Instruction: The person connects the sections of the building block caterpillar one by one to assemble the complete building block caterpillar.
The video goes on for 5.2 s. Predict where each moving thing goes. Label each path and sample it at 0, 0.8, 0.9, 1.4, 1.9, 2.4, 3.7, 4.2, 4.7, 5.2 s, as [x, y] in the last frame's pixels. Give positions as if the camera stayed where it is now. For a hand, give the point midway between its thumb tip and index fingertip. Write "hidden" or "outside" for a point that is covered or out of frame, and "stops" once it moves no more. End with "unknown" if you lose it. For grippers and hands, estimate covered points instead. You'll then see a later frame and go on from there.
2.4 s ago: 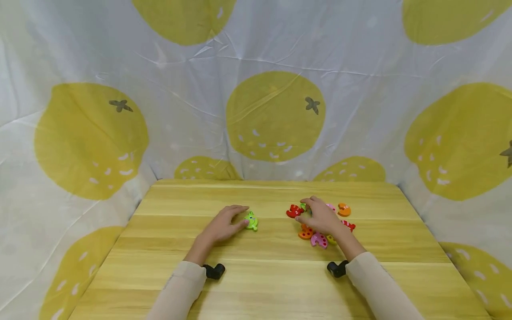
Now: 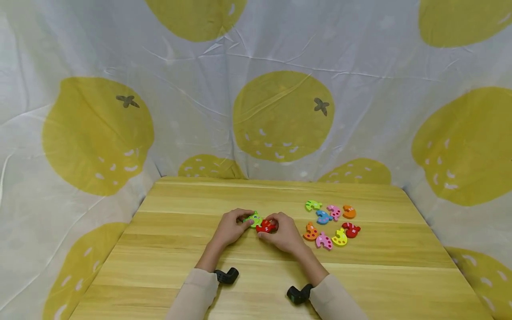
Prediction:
orange caterpillar segment: [310, 232] [310, 232] [310, 232] [310, 232] [311, 232] [305, 230] [272, 231] stops
left hand: [249, 218] [251, 220] [251, 220] [251, 220] [252, 220] [256, 226] stops
right hand: [256, 229] [258, 230] [261, 229] [291, 228] [305, 233] [298, 230] [265, 230] [265, 232] [264, 234] [282, 228]

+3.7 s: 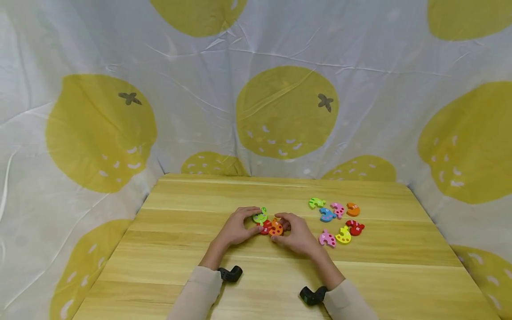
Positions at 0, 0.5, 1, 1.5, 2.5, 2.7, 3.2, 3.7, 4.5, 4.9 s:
pink caterpillar segment: [327, 239] [327, 239] [327, 239] [326, 238] [323, 235] [322, 235] [319, 233] [305, 226] [281, 223] [278, 224]
right hand: [268, 228] [268, 230] [267, 231] [285, 226] [312, 233] [315, 236] [312, 236] [299, 229] [273, 224] [271, 226]

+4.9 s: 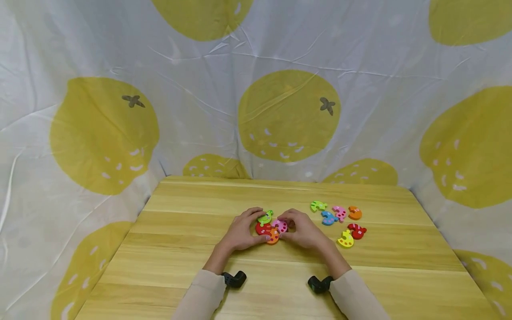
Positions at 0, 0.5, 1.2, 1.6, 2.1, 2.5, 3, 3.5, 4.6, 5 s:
green caterpillar segment: [318, 206] [318, 206] [318, 206] [318, 206] [318, 206] [319, 206] [316, 204] [316, 204] [308, 208] [295, 215]
right hand: [273, 229] [273, 230] [273, 230] [285, 220] [310, 206] [314, 203] [311, 204] [310, 204] [301, 210] [289, 216]

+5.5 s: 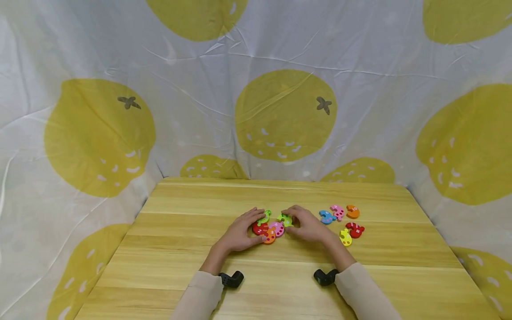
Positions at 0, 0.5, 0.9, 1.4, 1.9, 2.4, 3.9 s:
right hand: [279, 221] [278, 224] [277, 225] [286, 220] [305, 216] [318, 218] [314, 220]

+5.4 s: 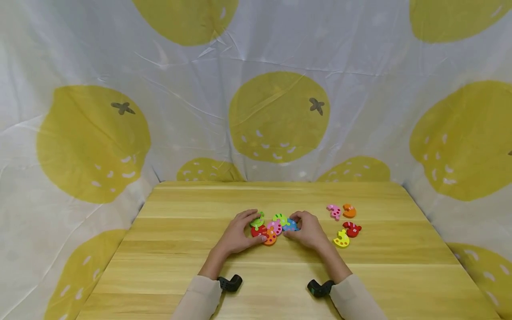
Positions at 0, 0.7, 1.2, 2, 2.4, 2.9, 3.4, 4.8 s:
yellow caterpillar segment: [342, 239] [342, 239] [342, 239] [341, 239] [341, 239] [335, 237] [322, 231] [299, 230]
right hand: [281, 227] [307, 228] [326, 234] [334, 240] [330, 239] [327, 238] [314, 231] [289, 231]

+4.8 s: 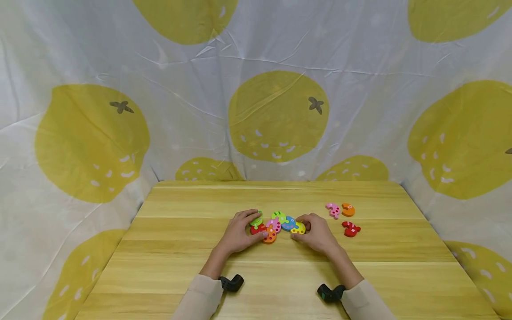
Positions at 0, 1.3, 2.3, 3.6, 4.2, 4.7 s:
red caterpillar segment: [351, 229] [351, 226] [351, 226] [305, 218] [301, 219] [300, 220]
right hand: [288, 230] [334, 225] [342, 228] [298, 221] stops

